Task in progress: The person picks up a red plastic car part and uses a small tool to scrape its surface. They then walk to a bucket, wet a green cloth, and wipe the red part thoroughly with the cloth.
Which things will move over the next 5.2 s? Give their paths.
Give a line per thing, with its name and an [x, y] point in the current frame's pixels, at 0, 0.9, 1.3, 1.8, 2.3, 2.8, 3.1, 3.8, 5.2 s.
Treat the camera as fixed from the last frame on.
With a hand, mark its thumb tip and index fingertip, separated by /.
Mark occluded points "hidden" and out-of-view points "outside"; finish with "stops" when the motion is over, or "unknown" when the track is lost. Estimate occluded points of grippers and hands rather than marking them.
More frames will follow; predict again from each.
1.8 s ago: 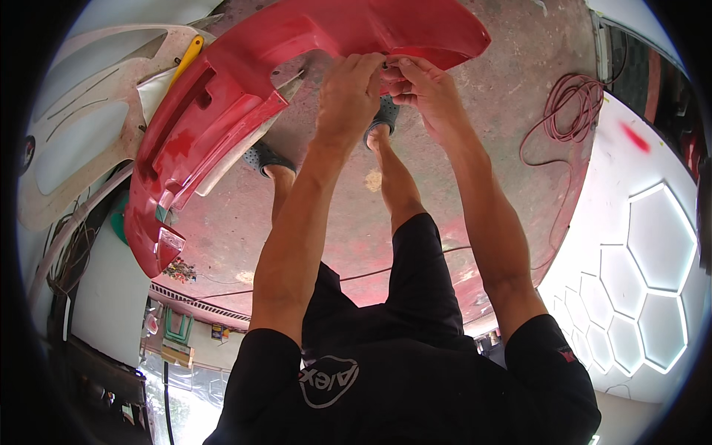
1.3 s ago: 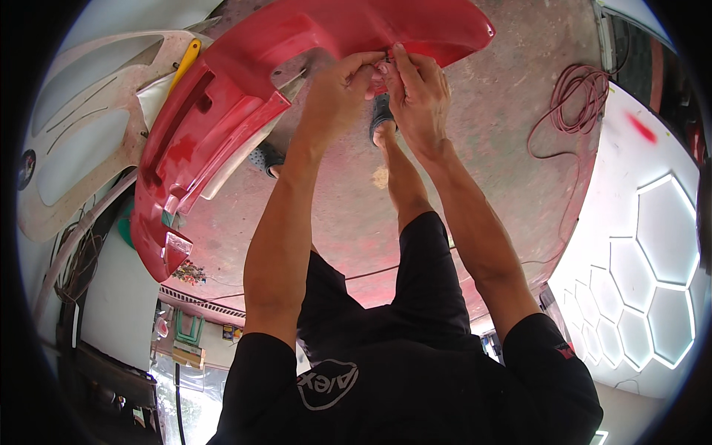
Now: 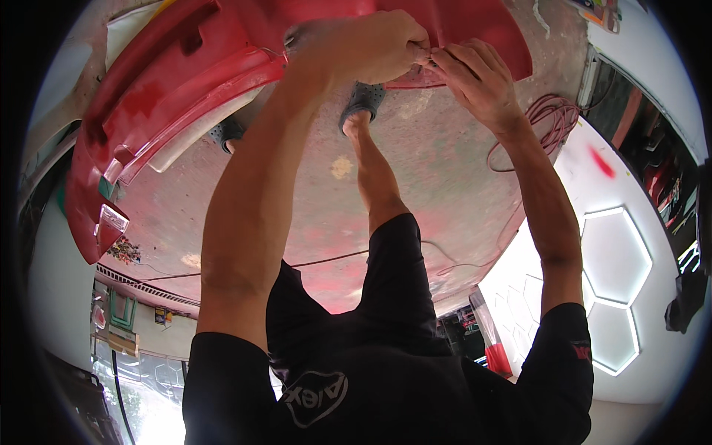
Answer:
thin metal hanging wire: [429, 56] [429, 49] [428, 49] [427, 57] [420, 59] [419, 63] [415, 58] [425, 66] [425, 94]
left hand: [419, 53]/[413, 55] [413, 42]/[416, 53] [413, 44]/[411, 51] [415, 55]/[418, 53] [412, 65]/[420, 58] [409, 74]/[415, 69] [406, 78]/[412, 70] [411, 85]/[413, 75] [425, 113]/[427, 114]
right hand: [439, 68]/[436, 53] [432, 73]/[436, 49] [430, 72]/[438, 51] [429, 66]/[436, 54] [428, 57]/[437, 52] [423, 66]/[431, 69] [424, 54]/[434, 78] [448, 54]/[425, 66] [429, 61]/[420, 67]

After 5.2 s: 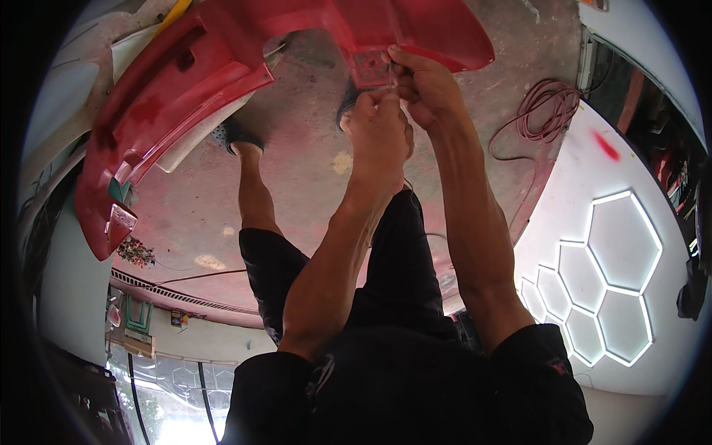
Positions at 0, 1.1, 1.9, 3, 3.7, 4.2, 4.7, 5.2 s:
red plastic car bumper panel: [198, 72] [205, 73] [210, 59] [166, 98] [161, 259] [303, 380] [298, 439] outside
thin metal hanging wire: [393, 80] hidden [384, 75] hidden hidden hidden [626, 428] hidden
left hand: [392, 98]/[396, 99] [404, 83]/[402, 92] [380, 79]/[385, 91] [143, 245]/[133, 236] [102, 291]/[103, 277] [122, 397]/[113, 376] unknown
right hand: [394, 49]/[387, 56] [386, 54]/[386, 61] [387, 79]/[388, 66] [474, 57]/[466, 50] [548, 130]/[532, 113] [599, 325]/[597, 304] [619, 430]/[626, 424] unknown

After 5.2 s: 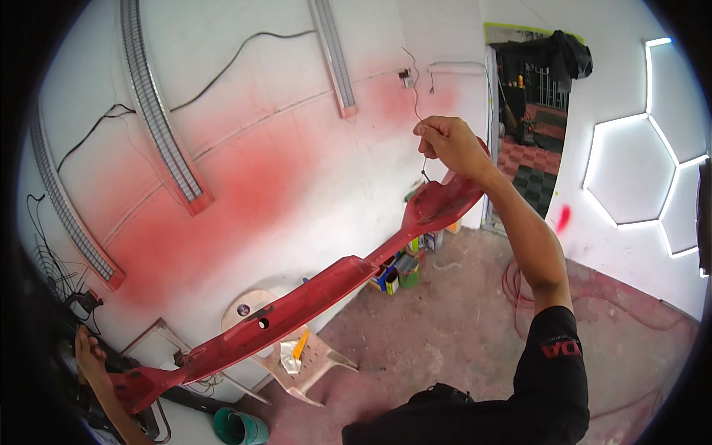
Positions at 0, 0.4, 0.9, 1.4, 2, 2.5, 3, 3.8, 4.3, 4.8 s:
red plastic car bumper panel: [284, 315] [294, 283] [392, 242] [467, 162] [440, 165] [428, 142] [442, 148] [427, 169] [420, 172] [413, 174]
thin metal hanging wire: [418, 115] [473, 60] [535, 53] [550, 31] [534, 31] [519, 22] [519, 33] [519, 52] [528, 49] [534, 48]
thin metal hanging wire: hidden hidden hidden [60, 114] hidden hidden [67, 85] [77, 114] [71, 131] [61, 138]
left hand: [79, 332]/[83, 326] [64, 297]/[71, 292] unknown
right hand: [423, 129]/[419, 139] [475, 71]/[469, 81] [534, 50]/[532, 59] [549, 31]/[550, 28] [535, 34]/[530, 15] [525, 26]/[512, 6] [525, 34]/[512, 22] [521, 38]/[517, 27] [528, 41]/[522, 22] [542, 37]/[524, 23]

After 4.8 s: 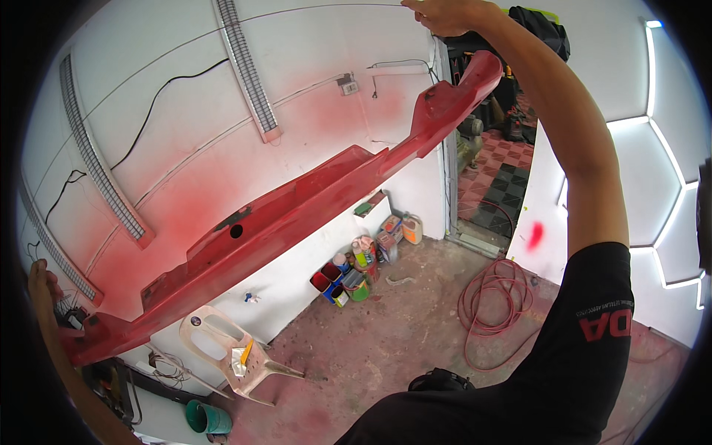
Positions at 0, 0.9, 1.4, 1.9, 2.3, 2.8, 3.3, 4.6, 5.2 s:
red plastic car bumper panel: [261, 236] [258, 240] [248, 247] [235, 252] [200, 288] [161, 308] [178, 294] [178, 295] [266, 228]
thin metal hanging wire: [428, 39] [427, 37] [390, 36] hidden hidden hidden hidden hidden [406, 54]
thin metal hanging wire: [36, 254] hidden hidden [60, 307] [53, 270] [57, 265] [69, 265] [73, 271] [68, 281]
left hand: [40, 262]/[46, 269] [41, 277]/[46, 277] [46, 289]/[52, 291] [46, 269]/[52, 274] [43, 251]/[50, 259] [45, 241]/[52, 249] [57, 244]/[64, 249] [53, 250]/[62, 246] [49, 254]/[57, 248]
right hand: [437, 19]/[413, 3] [434, 7]/[410, 6] [415, 8]/[406, 12] unknown

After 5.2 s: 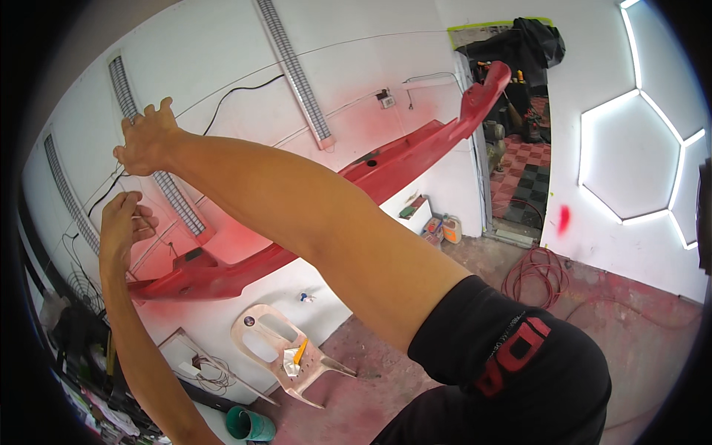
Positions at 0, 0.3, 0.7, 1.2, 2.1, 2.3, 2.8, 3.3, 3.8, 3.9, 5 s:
red plastic car bumper panel: [378, 176] [376, 169] [355, 188] [361, 183] [375, 172] [376, 164] [378, 157] [389, 160] [384, 181] [381, 181] [362, 195]
left hand: [134, 191]/[142, 193] [136, 195]/[142, 199] [127, 208]/[131, 214] unknown
right hand: [123, 149]/[136, 120] [172, 160]/[183, 133] [438, 154]/[425, 159] [481, 152]/[462, 161] [488, 95]/[516, 84] [485, 98]/[515, 88] [481, 99]/[509, 91] [485, 88]/[509, 80] [479, 150]/[448, 153] [479, 149]/[448, 152] [465, 148]/[448, 145]

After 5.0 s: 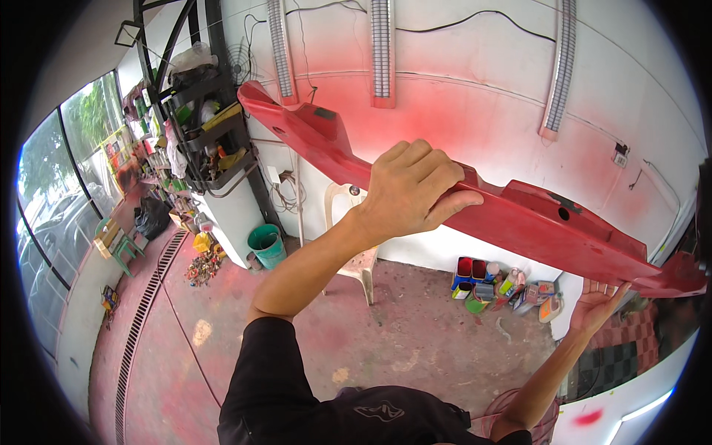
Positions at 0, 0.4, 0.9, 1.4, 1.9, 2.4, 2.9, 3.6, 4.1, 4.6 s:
red plastic car bumper panel: [523, 222] [515, 215] [515, 215] [515, 215] [550, 222] [548, 221] [301, 228] [301, 228] [301, 228] hidden
thin metal hanging wire: [305, 56] [305, 56] [305, 56] [311, 69] [314, 79] [320, 83] hidden hidden hidden hidden
left hand: [475, 201]/[453, 179] [373, 192]/[339, 170] [276, 130]/[248, 114] [312, 76]/[316, 70] [302, 73]/[307, 67] [305, 82]/[309, 73] [173, 109]/[181, 102] outside outside outside
right hand: [626, 287]/[621, 265] [624, 289]/[607, 270] [613, 269]/[592, 251] [620, 290]/[627, 285] [600, 264]/[607, 257] [638, 315]/[638, 306] [553, 359]/[542, 359] [389, 404]/[392, 396] [233, 390]/[237, 381] [203, 384]/[209, 379]

